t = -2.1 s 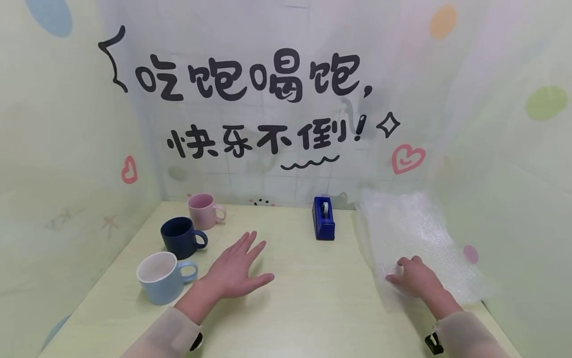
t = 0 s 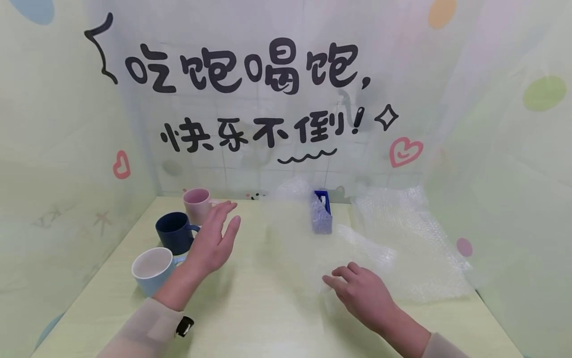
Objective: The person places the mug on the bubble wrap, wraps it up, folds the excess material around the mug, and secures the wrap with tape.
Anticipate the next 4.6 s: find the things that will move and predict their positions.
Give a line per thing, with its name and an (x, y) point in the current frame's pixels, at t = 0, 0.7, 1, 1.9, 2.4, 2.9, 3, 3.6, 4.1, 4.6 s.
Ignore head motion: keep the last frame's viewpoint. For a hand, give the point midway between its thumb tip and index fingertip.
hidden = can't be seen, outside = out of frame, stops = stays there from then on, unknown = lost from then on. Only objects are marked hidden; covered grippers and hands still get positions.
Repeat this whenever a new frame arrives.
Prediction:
light blue mug: (155, 271) (155, 271) (155, 271) (155, 271) (155, 271) (155, 271) (163, 276) (164, 277) (181, 262) (269, 245)
bubble wrap sheet: (315, 244) (278, 272) (281, 276) stops
left hand: (230, 213) (235, 284) (238, 284) (239, 283) (236, 263) (143, 257) (144, 262) (151, 259) (173, 244) (261, 234)
right hand: (322, 282) (315, 297) (315, 283) (314, 279) unknown

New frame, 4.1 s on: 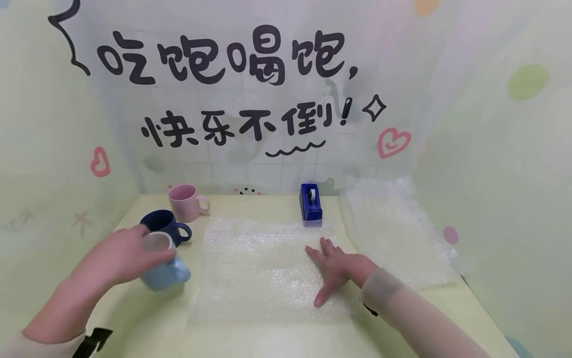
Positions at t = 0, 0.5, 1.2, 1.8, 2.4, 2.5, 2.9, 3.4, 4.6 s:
light blue mug: (163, 264) (256, 242) (279, 248) stops
left hand: (156, 245) (249, 230) (275, 234) (276, 238) (276, 242) stops

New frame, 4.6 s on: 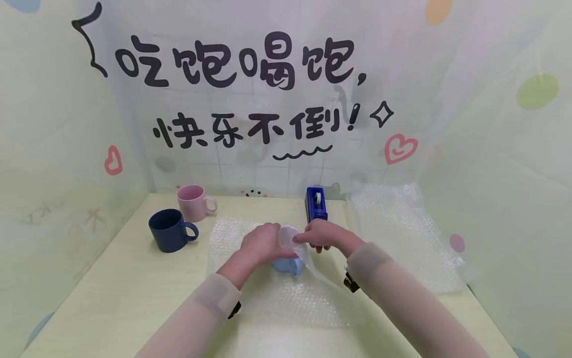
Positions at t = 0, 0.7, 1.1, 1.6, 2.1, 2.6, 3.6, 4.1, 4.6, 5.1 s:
bubble wrap sheet: (280, 279) (269, 277) (270, 276) (266, 276) (283, 280) (287, 279) (287, 275) (285, 273) (286, 273) (290, 274)
left hand: (280, 246) (218, 226) (218, 232) (222, 227) (272, 233) (267, 245) (268, 249) (271, 251) stops
right hand: (293, 243) (290, 245) (290, 246) (290, 245) (290, 245) (291, 245) (289, 242) (283, 238) (282, 239) (281, 242)

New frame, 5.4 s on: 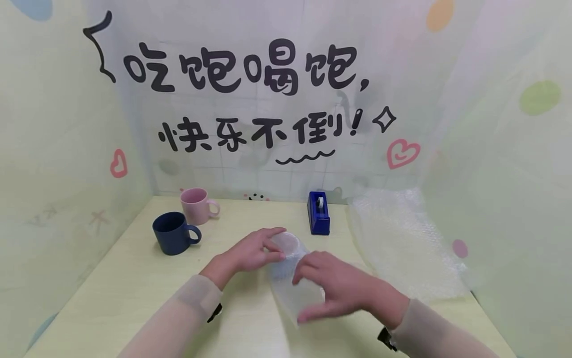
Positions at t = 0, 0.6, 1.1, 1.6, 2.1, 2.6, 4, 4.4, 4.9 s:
bubble wrap sheet: (290, 275) (286, 266) (288, 261) (288, 259) (285, 261) (287, 261) (284, 259) (289, 261) (285, 278)
left hand: (276, 255) (275, 254) (265, 261) (271, 252) (274, 248) (272, 254) (272, 258) (268, 252) (270, 238)
right hand: (287, 296) (281, 279) (279, 243) (281, 236) (280, 253) (279, 261) (275, 260) (290, 247) (284, 256)

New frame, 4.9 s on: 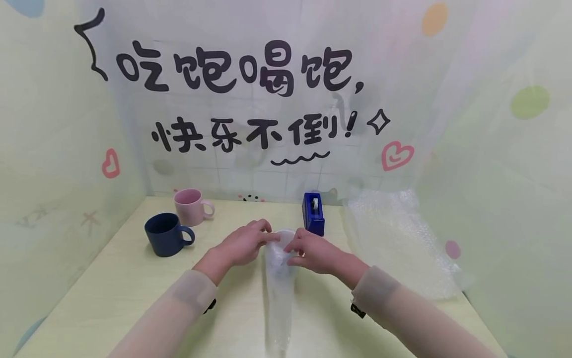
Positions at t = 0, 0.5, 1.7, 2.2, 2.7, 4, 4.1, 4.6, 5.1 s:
bubble wrap sheet: (280, 279) (281, 278) (280, 259) stops
left hand: (265, 239) (274, 243) (270, 243) (275, 247) (272, 245) (273, 253) stops
right hand: (279, 258) (281, 258) (280, 244) (281, 237) (281, 234) (276, 256) stops

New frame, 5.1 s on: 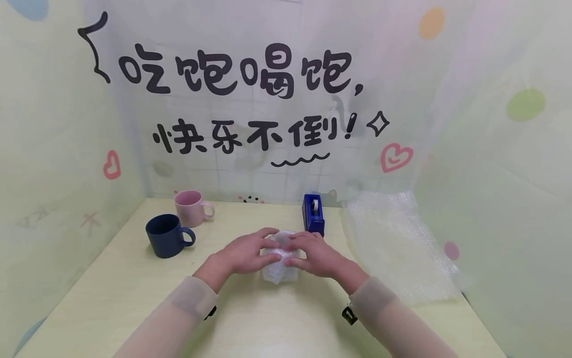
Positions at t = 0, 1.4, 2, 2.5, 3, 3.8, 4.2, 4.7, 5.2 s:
piece of clear tape: hidden hidden hidden (317, 211) (316, 214) (315, 221) (316, 227) (310, 251) (306, 234)
right hand: (277, 255) (309, 216) (308, 214) (309, 217) (308, 219) (309, 232) (308, 238) (306, 260) (305, 240)

